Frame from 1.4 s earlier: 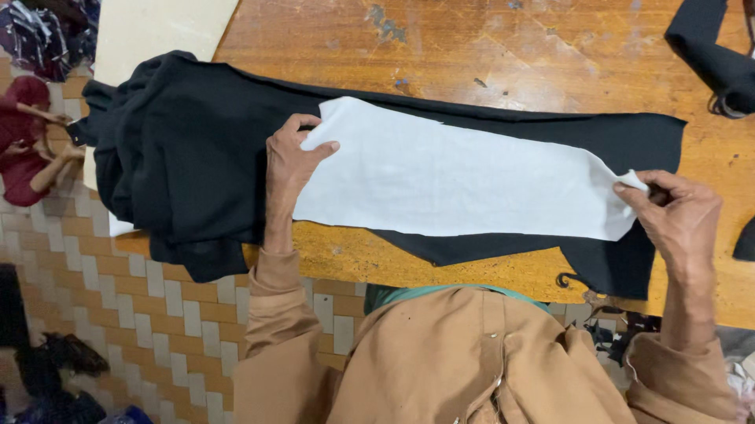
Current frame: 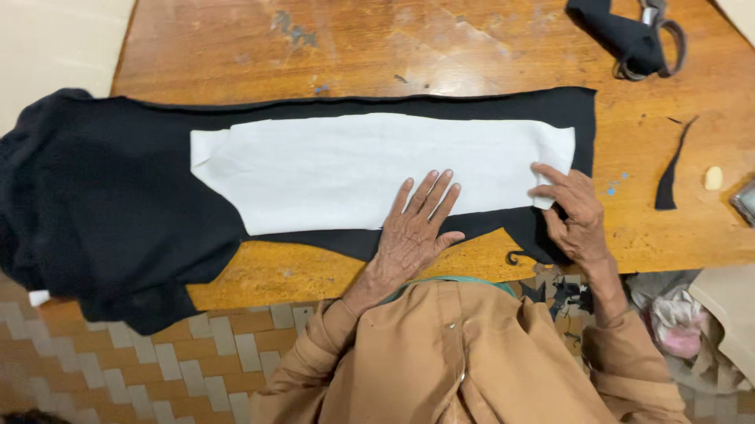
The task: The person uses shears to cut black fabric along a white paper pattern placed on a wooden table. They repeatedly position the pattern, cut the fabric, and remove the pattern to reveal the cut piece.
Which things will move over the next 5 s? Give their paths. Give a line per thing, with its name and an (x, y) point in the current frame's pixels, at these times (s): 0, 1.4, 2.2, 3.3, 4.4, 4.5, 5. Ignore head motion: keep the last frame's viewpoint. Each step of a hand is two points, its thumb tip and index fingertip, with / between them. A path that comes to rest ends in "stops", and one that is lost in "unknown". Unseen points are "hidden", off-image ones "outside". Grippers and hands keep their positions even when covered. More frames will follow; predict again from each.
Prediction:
white sleeve pattern piece: (377, 172) (409, 162) (397, 169) (378, 172) stops
left hand: (460, 235)/(450, 181) (361, 207)/(373, 181) (237, 116)/(220, 113) (209, 217)/(194, 209) (278, 124)/(236, 87) (286, 149)/(244, 119) (178, 262)/(191, 280)
right hand: (551, 208)/(538, 194) (588, 162)/(582, 166) (580, 147)/(578, 161) (547, 155)/(557, 146) (290, 162)/(277, 108) (290, 162)/(278, 108) (270, 174)/(260, 162)

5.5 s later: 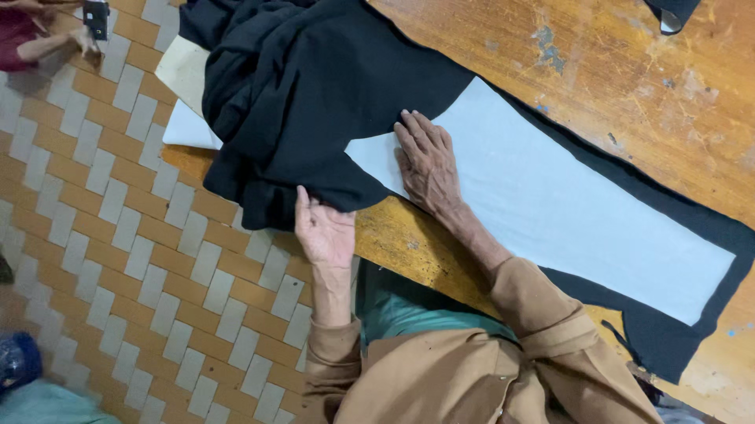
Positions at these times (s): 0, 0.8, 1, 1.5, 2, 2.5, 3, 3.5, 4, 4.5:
left hand: (301, 189)/(321, 173) (333, 153)/(309, 151) (354, 191)/(334, 197) (389, 174)/(372, 142) (435, 185)/(427, 142) (440, 185)/(433, 138) (567, 232)/(568, 184) (647, 283)/(664, 240) (619, 268)/(622, 236) (607, 288)/(614, 241)
right hand: (397, 149)/(397, 124) (363, 181)/(377, 123) (362, 180)/(376, 121) (484, 170)/(480, 162) (510, 230)/(538, 195) (686, 291)/(737, 273) outside outside outside outside

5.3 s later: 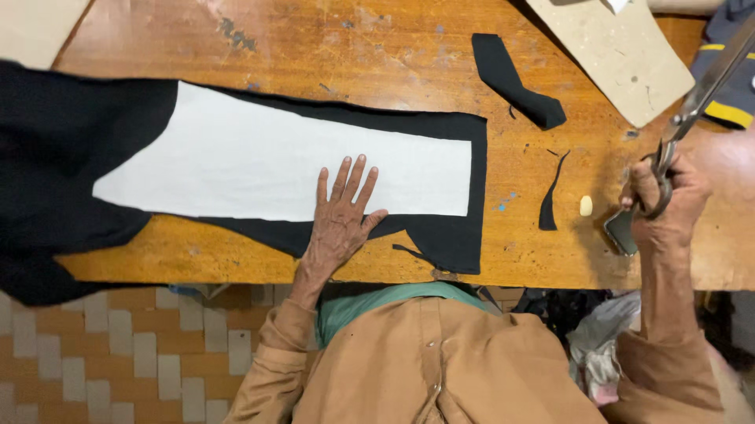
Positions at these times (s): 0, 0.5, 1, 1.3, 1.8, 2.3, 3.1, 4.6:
white sleeve pattern piece: (281, 163) (281, 163) (288, 162) (289, 171) (294, 174) (297, 178) (335, 154) (335, 154)
metal tailor's shears: (681, 124) (530, 97) (521, 75) (521, 75) (521, 75) (521, 75) (524, 76) (562, 201)
left hand: (389, 214)/(376, 171) (401, 208)/(395, 192) (308, 162)/(300, 148) (306, 154)/(286, 119) (314, 161)/(293, 127) (314, 160)/(293, 124) (406, 166)/(374, 124) (491, 231)/(467, 219)
right hand: (631, 163)/(639, 177) (527, 128)/(545, 122) (434, 163)/(446, 127) (434, 167)/(447, 158) (459, 157)/(469, 172) (461, 162)/(470, 177) (542, 107)/(542, 85) (597, 191)/(620, 212)

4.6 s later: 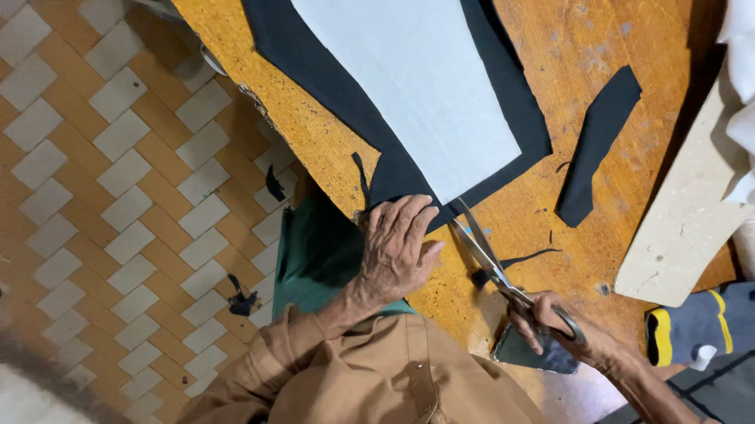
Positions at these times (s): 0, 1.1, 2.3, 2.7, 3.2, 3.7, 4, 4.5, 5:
metal tailor's shears: (501, 280) (477, 265) (451, 221) (446, 210) (429, 185) (428, 174) (416, 157) (398, 131) (388, 116)
long black fabric offcut strip: hidden (399, 190) (392, 187) (391, 185) (388, 181) (376, 154) (376, 151) (370, 143) (371, 138)
left hand: (435, 240)/(432, 210) (429, 232)/(431, 222) (401, 245)/(411, 226) (396, 247)/(402, 233) (393, 256)/(392, 246) (385, 251)/(380, 249) (385, 255)/(377, 253) (385, 260)/(379, 259) (386, 260)/(375, 263)
right hand: (533, 302)/(523, 331) (487, 294)/(485, 303) (465, 256)/(467, 274) (454, 243)/(470, 267) (442, 214)/(449, 240) (439, 200)/(450, 228) (427, 184)/(447, 215) (408, 156)/(431, 191) (395, 143)/(412, 177)

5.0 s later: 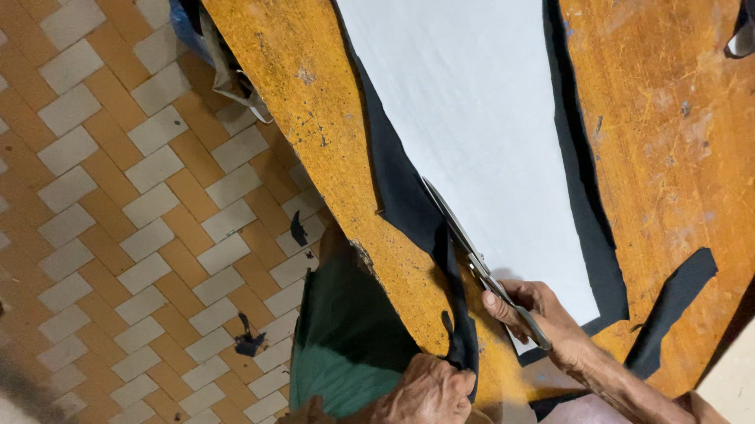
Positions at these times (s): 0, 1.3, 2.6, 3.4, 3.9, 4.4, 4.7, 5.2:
metal tailor's shears: (478, 265) (466, 268) (447, 235) (435, 218) (422, 184) (416, 165) (406, 160) (392, 132)
long black fabric offcut strip: (442, 259) (390, 170) (387, 173) (378, 177) (379, 177) (368, 178) stops
left hand: (456, 393)/(445, 396) (415, 214)/(399, 188) (385, 221)/(394, 195) (383, 232)/(389, 214) (376, 234)/(379, 221) (371, 241)/(373, 227) (371, 241)/(370, 233) (365, 238)/(368, 236)
right hand: (487, 299)/(491, 319) (478, 306)/(485, 326) (457, 266)/(470, 296) (442, 250)/(456, 279) (422, 210)/(429, 245) (420, 186)/(427, 226) (410, 187)/(418, 223) (394, 158)/(400, 199)

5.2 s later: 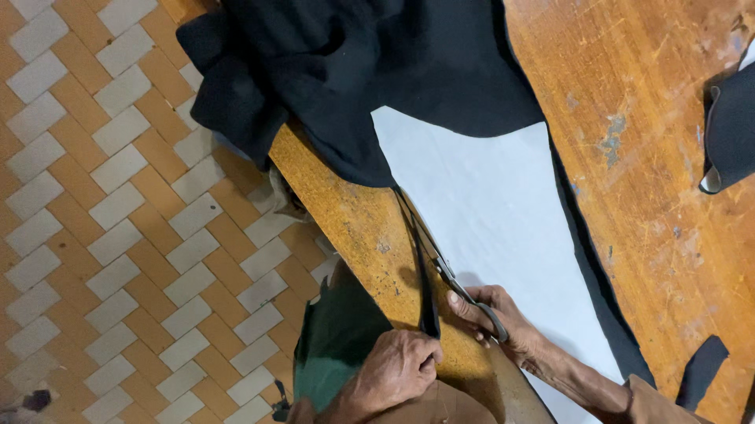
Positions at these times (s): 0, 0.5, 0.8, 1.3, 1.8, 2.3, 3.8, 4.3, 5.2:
metal tailor's shears: (444, 269) (437, 288) (455, 327) (474, 349) (439, 321) (433, 265) (418, 236) (412, 236) (405, 274)
long black fabric offcut strip: (428, 306) (430, 315) (317, 289) hidden hidden hidden hidden hidden hidden
left hand: (432, 360)/(434, 357) (401, 358)/(404, 360) (287, 286)/(288, 280) (337, 163)/(355, 151) (384, 191)/(388, 183) (379, 194)/(385, 182) (376, 198)/(379, 186) (369, 198)/(377, 186) (361, 180)/(358, 171)
right hand: (451, 296)/(455, 321) (449, 323)/(461, 336) (466, 365)/(465, 364) (471, 387)/(463, 393) (459, 340)/(453, 376) (447, 289)/(443, 316) (421, 261)/(411, 283) (412, 263)/(417, 292) (415, 303)/(421, 313)

